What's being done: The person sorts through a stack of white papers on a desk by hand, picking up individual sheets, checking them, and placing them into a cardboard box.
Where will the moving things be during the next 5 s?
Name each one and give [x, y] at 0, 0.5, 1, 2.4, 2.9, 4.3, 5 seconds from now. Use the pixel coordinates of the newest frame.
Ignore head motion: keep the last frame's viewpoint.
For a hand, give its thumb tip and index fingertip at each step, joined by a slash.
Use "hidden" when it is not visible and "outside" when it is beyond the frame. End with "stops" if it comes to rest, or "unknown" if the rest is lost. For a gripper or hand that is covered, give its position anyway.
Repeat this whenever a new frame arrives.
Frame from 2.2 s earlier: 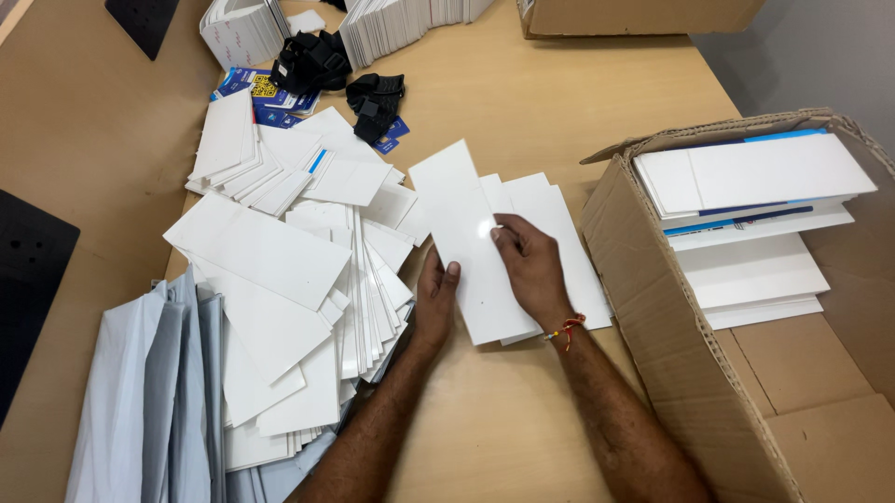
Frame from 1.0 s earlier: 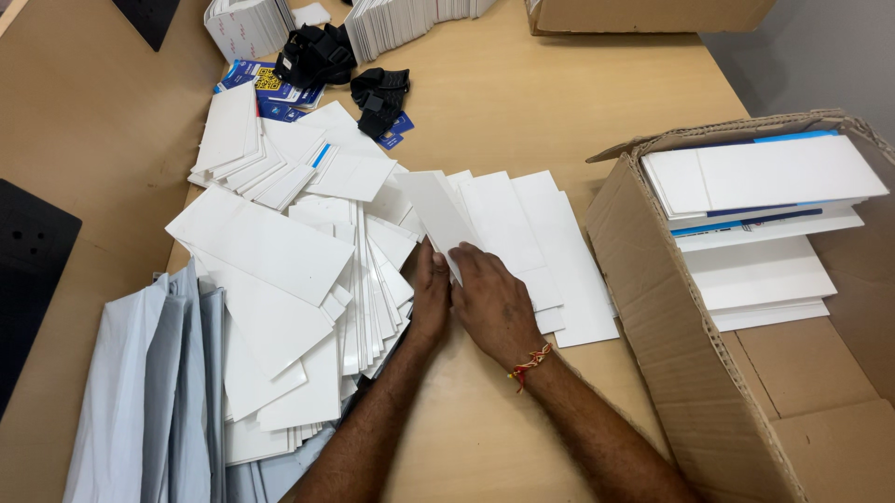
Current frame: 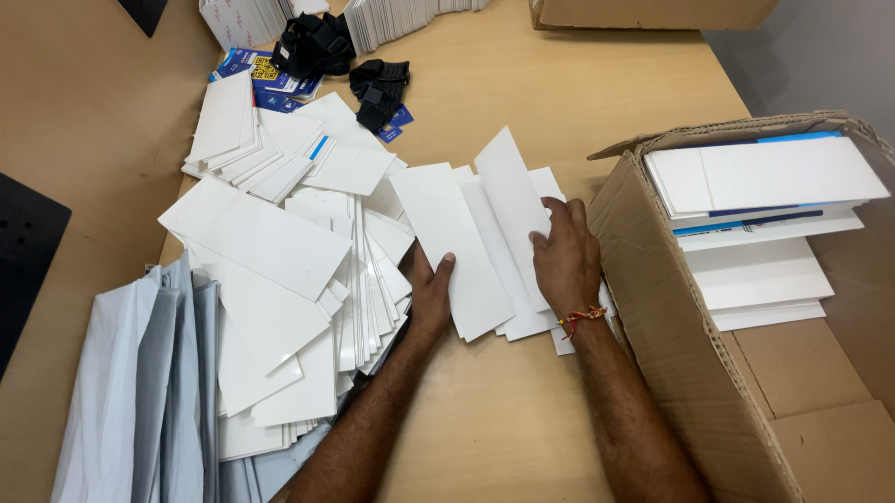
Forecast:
stack of white cards: [452, 251] [453, 250] [460, 256] [464, 260] [465, 264] [523, 209] [525, 238]
left hand: [450, 257]/[432, 231] [445, 250]/[444, 230] [450, 257]/[440, 232] [447, 255]/[443, 235] [443, 255]/[438, 235] [496, 224]/[488, 190] [529, 244]/[478, 182]
right hand: [530, 238]/[544, 204] [459, 285]/[459, 261] [507, 267]/[548, 249] [497, 256]/[506, 230] [503, 268]/[540, 227] [527, 224]/[545, 202] [559, 225]/[589, 179]

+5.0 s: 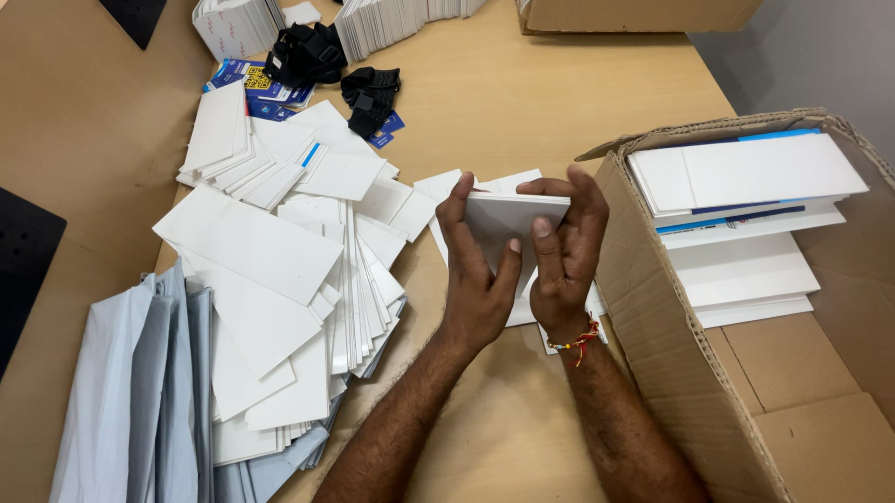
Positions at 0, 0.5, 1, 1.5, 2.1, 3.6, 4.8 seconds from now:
stack of white cards: [509, 235] [505, 233] [397, 232] [465, 246] [857, 245] [744, 283] [748, 273]
left hand: [514, 241]/[462, 180] [514, 253]/[447, 195] [490, 285]/[437, 260] [511, 304]/[436, 264] [756, 316]/[822, 196] [701, 367]/[676, 337] [630, 251]/[630, 237]
right hand: [542, 221]/[569, 176] [538, 214]/[537, 200] [422, 233]/[402, 215] [503, 231]/[472, 205] outside [837, 326]/[853, 313] [806, 259]/[827, 250]

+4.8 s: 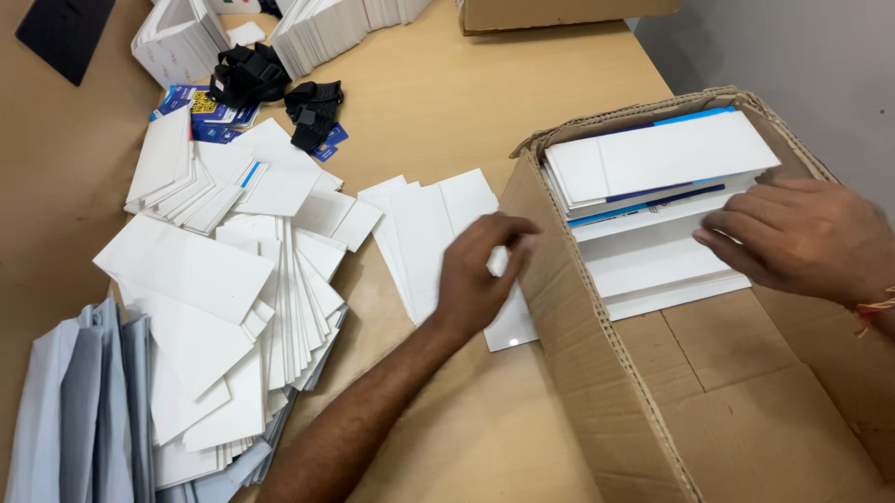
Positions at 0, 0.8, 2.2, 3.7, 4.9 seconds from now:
left hand: [530, 246]/[529, 232] [439, 303]/[420, 269] [400, 273]/[388, 244] [395, 263]/[386, 239] [394, 258]/[388, 238]
right hand: [698, 238]/[716, 227] [441, 236]/[469, 209] [453, 252]/[478, 235] [460, 246]/[477, 216] [451, 258]/[478, 234]

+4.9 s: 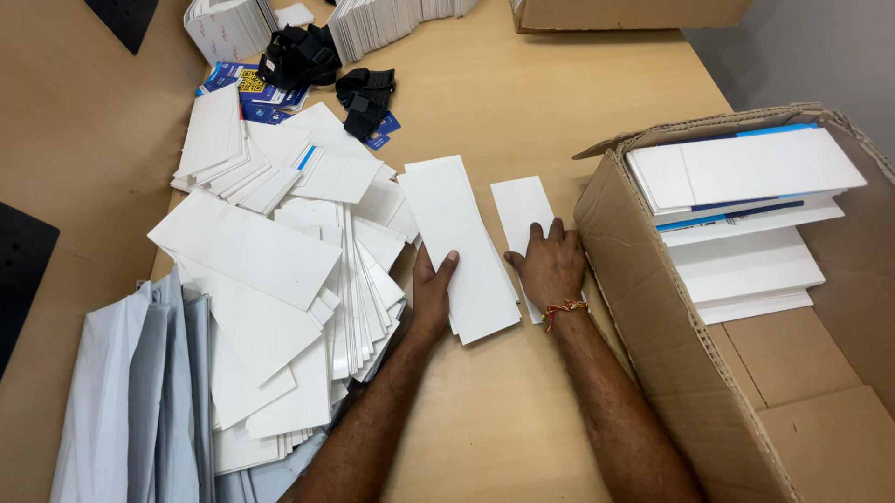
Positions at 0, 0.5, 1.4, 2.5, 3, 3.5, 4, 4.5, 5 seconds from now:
stack of white cards: [460, 250] [457, 248] [448, 246] [440, 237] [474, 197] [487, 216] [494, 233] [495, 240] [404, 207]
left hand: [455, 255]/[445, 234] [448, 253]/[440, 233] [436, 255]/[434, 235] [435, 248]/[436, 232] [464, 241]/[453, 215] [473, 242]/[454, 206] [486, 248]/[435, 193] [496, 258]/[435, 206] [495, 278]/[419, 246]
right hand: [509, 259]/[538, 236] [553, 216]/[555, 188] [487, 268]/[488, 222] [453, 279]/[454, 257] [497, 226]/[506, 197] [499, 238]/[515, 204] [517, 230]/[552, 176] [523, 230]/[538, 196] [443, 215]/[440, 162]

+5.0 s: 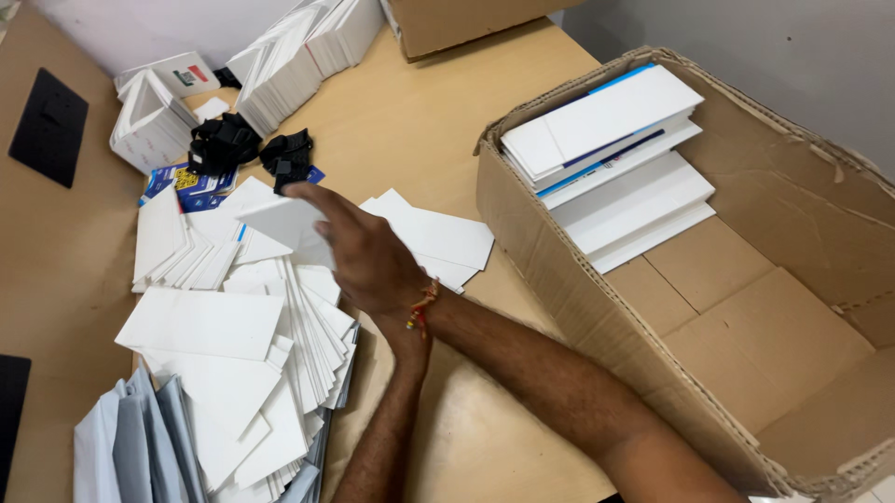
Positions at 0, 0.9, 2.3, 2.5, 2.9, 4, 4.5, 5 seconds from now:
stack of white cards: [301, 233] [696, 102] [638, 205] [633, 204] stops
stack of white cards: hidden hidden hidden hidden hidden hidden [416, 225] [381, 265]
left hand: [417, 272]/[341, 265] [627, 203]/[619, 80] [606, 264]/[602, 262] [604, 264]/[599, 260] [598, 268]/[593, 259] [419, 284]/[399, 252] [424, 285]/[428, 255] [391, 273]/[383, 260]
right hand: [320, 228]/[296, 186] [784, 120]/[743, 39] [707, 191]/[700, 184] [710, 189]/[711, 186] [701, 199]/[709, 189] [422, 243]/[427, 224] [434, 238]/[446, 220] [406, 251]/[399, 237]

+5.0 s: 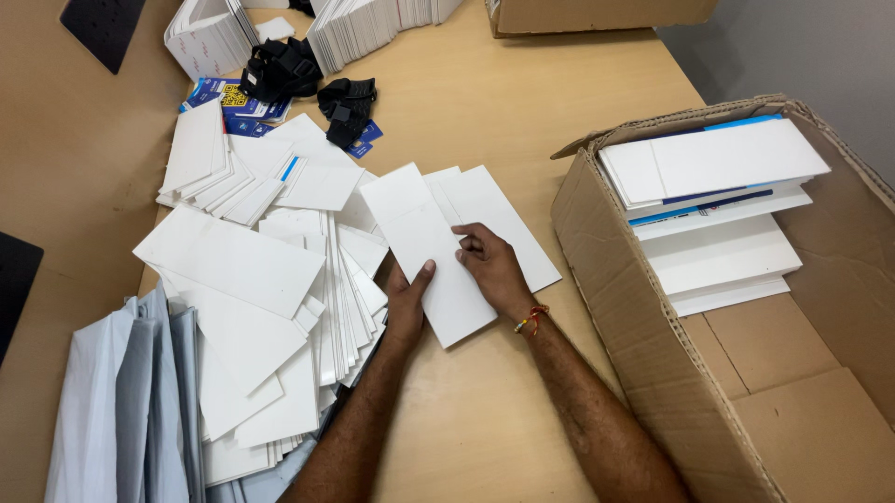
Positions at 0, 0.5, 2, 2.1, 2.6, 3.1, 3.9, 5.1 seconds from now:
left hand: [436, 266]/[429, 248] [430, 269]/[421, 248] [423, 264]/[414, 245] [422, 262]/[417, 247] [413, 254]/[426, 251] [413, 263]/[418, 248] [406, 254]/[418, 247] [413, 256]/[415, 245]
right hand: [462, 248]/[457, 231] [485, 250]/[506, 230] [508, 240]/[524, 199] [513, 226]/[519, 199] [427, 285]/[428, 257] [474, 274]/[500, 221] [452, 268]/[452, 245] [492, 266]/[520, 223]

